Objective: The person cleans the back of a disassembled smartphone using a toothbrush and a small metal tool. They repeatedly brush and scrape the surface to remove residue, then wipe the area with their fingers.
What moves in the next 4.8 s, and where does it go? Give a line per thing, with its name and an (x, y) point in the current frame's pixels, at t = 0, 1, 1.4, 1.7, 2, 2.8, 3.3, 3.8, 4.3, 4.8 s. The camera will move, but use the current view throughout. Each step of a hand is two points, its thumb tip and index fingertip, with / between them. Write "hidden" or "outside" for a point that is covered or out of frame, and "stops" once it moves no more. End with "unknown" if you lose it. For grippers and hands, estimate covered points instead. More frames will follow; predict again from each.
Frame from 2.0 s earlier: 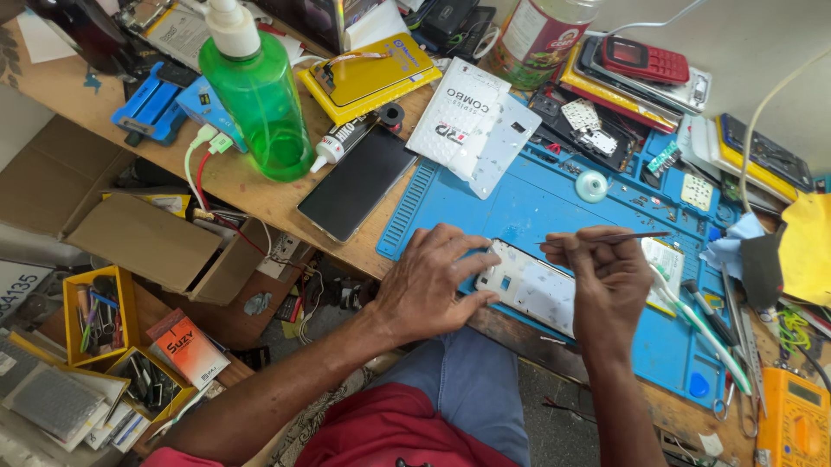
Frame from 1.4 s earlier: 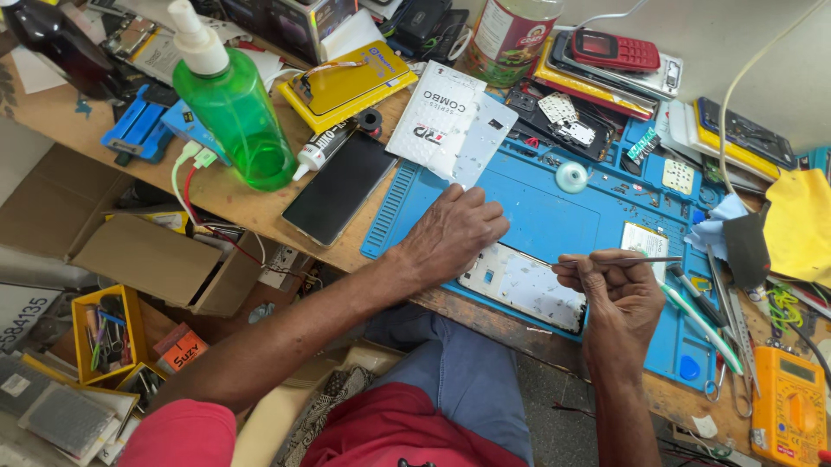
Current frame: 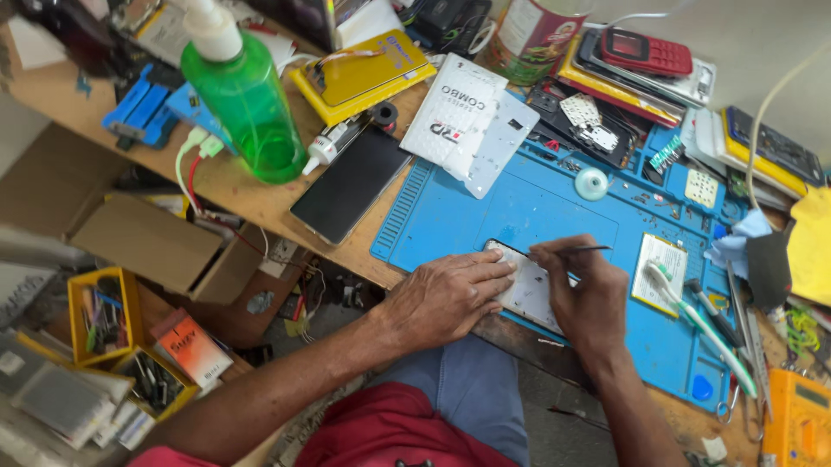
thin metal scraping tool: (571, 250) (561, 254) (558, 247) (525, 236) (525, 241) (526, 260) (512, 281) (520, 272) (537, 278) (592, 300)
left hand: (498, 309)/(509, 278) (496, 308)/(509, 280) (495, 307)/(507, 282) (496, 310)/(503, 279) (482, 305)/(481, 212) (478, 308)/(495, 247) (477, 307)/(492, 248) (480, 302)/(497, 247) (484, 302)/(492, 247) (484, 298)/(493, 241)
right hand: (535, 243)/(540, 241) (531, 246)/(539, 244) (522, 239)/(527, 233) (512, 243)/(513, 237) (504, 256)/(508, 248) (496, 275)/(500, 269) (492, 284)/(487, 276) (507, 287)/(501, 283) (524, 297)/(518, 295) (565, 322)/(570, 316)

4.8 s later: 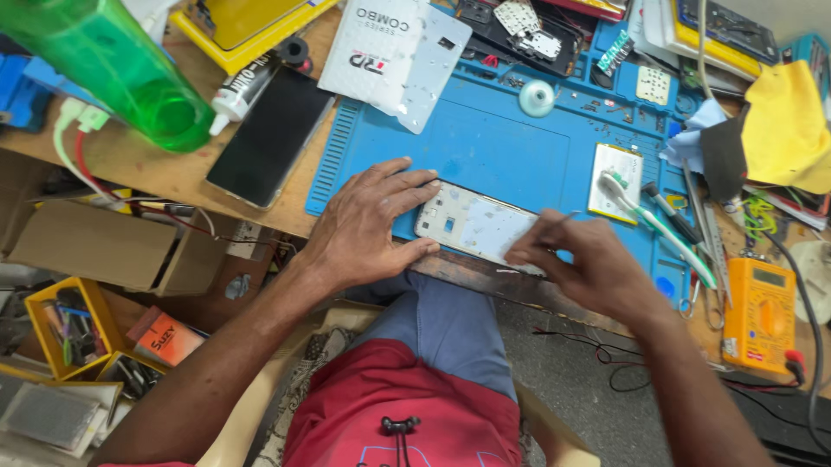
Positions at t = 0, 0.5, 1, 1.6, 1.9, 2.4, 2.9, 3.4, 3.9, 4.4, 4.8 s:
disassembled smartphone frame: (483, 228) (489, 228) (507, 239) (530, 224) (532, 226) (593, 221) (511, 193) (476, 210) (452, 206) (460, 203) (460, 201)
thin metal scraping tool: (545, 233) (588, 247) (611, 279) (623, 286) (624, 289) (710, 290) (679, 280) (659, 277) (585, 232) (583, 227) (569, 232)
left hand: (431, 250)/(432, 187) (431, 251)/(433, 191) (473, 276)/(476, 187) (520, 271)/(513, 166) (519, 271)/(514, 170) (548, 277)/(639, 196) (492, 248)/(492, 130) (439, 248)/(452, 155) (488, 249)/(507, 216) (493, 245)/(499, 218) (491, 243)/(494, 219)
right hand: (521, 261)/(525, 253) (565, 268)/(571, 262) (580, 279)/(591, 275) (589, 269)/(599, 270) (590, 265)/(599, 269) (664, 268)/(680, 277) (637, 261)/(651, 265) (609, 261)/(622, 265) (551, 227)/(560, 227) (550, 222)/(558, 221) (543, 225)/(547, 223)

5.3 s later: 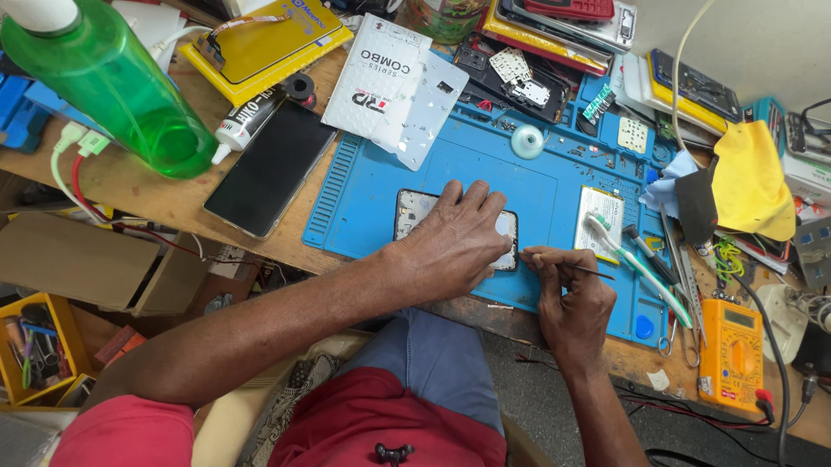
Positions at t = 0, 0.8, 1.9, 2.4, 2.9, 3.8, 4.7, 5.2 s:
thin metal scraping tool: (569, 266) (567, 263) (568, 264) (566, 275) (564, 276) (558, 282) (590, 274) (569, 278)
left hand: (486, 272)/(489, 248) (486, 262)/(483, 252) (478, 258)/(473, 255) (480, 258)/(479, 251) (493, 260)/(483, 253) (492, 261)/(494, 240) (487, 284)/(510, 240) (496, 276)/(494, 253)
right hand: (541, 255)/(548, 255) (540, 261)/(547, 262) (541, 261)/(548, 260) (538, 266)/(545, 265) (538, 271)/(545, 272) (536, 274)/(539, 271) (553, 265)/(561, 266) (541, 269)/(548, 269)

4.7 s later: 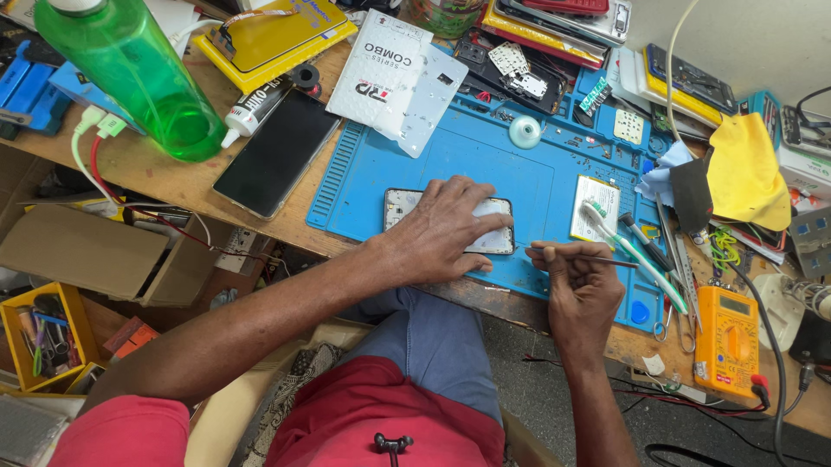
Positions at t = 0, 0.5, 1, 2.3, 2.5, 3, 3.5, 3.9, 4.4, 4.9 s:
thin metal scraping tool: (584, 258) (565, 262) (553, 264) (558, 260) (558, 263) (554, 258) (553, 256) (611, 250) (586, 250) (586, 250)
green and white toothbrush: (636, 256) (636, 256) (636, 256) (636, 256) (636, 256) (636, 256) (636, 256) (636, 256) (637, 260) (574, 255)
left hand: (486, 269)/(508, 226) (494, 261)/(492, 239) (488, 249)/(483, 234) (487, 245)/(487, 236) (486, 249)/(487, 236) (488, 249)/(486, 239) (486, 252)/(486, 242) (486, 263)/(502, 231) (485, 264)/(504, 213) (486, 263)/(496, 221)
right hand: (548, 249)/(557, 250) (537, 253)/(544, 252) (534, 255)/(536, 253) (537, 248)/(538, 247) (536, 251)/(536, 252) (538, 251)/(535, 250) (535, 253)/(533, 253) (583, 261)/(595, 234) (637, 275)/(638, 251) (574, 288)/(561, 246)

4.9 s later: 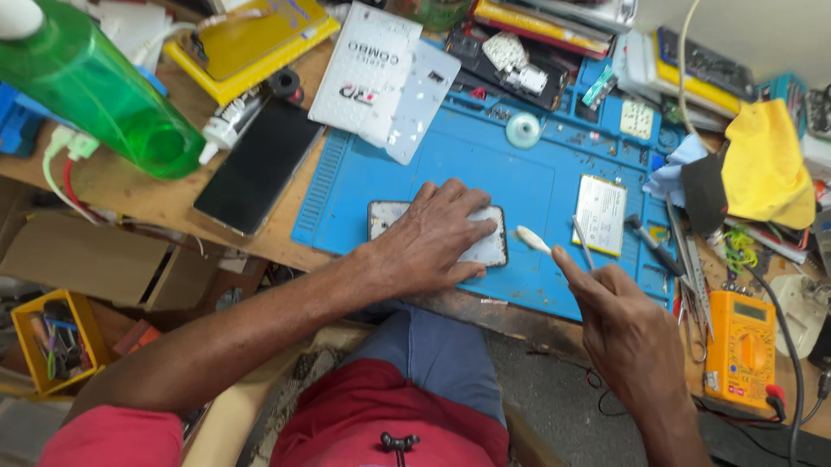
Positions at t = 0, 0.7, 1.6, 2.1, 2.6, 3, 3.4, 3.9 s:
green and white toothbrush: (571, 266) (562, 270) (565, 276) (552, 296) (555, 279) (551, 276) (559, 267) (551, 290)
right hand: (572, 301)/(557, 257) (570, 303)/(549, 254) (573, 315)/(547, 266) (571, 329)/(533, 276) (575, 312)/(543, 262) (560, 305)/(537, 258) (559, 315)/(542, 263) (573, 311)/(548, 263)

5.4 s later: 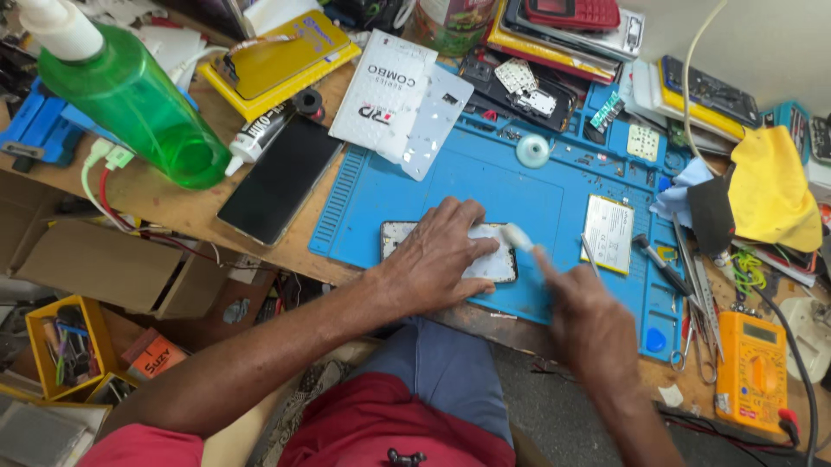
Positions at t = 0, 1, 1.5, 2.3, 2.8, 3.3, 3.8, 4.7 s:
disassembled smartphone frame: (448, 252) (445, 256) (444, 253) (439, 259) (436, 265) (439, 258) stops
green and white toothbrush: (554, 272) (555, 256) (580, 250) (482, 238) (480, 235) (558, 272) (567, 295) (477, 273)
left hand: (485, 291)/(495, 242) (443, 294)/(453, 250) (441, 294)/(452, 241) (393, 301)/(381, 197) (392, 297)/(381, 197) (393, 290)/(385, 199) (393, 298)/(386, 209) (391, 298)/(384, 204)
right hand: (560, 286)/(540, 247) (547, 272)/(530, 234) (570, 275)/(563, 240) (457, 240)/(446, 228) (459, 236)/(447, 230) (545, 280)/(535, 266) (534, 295)/(525, 281) (456, 286)/(441, 273)

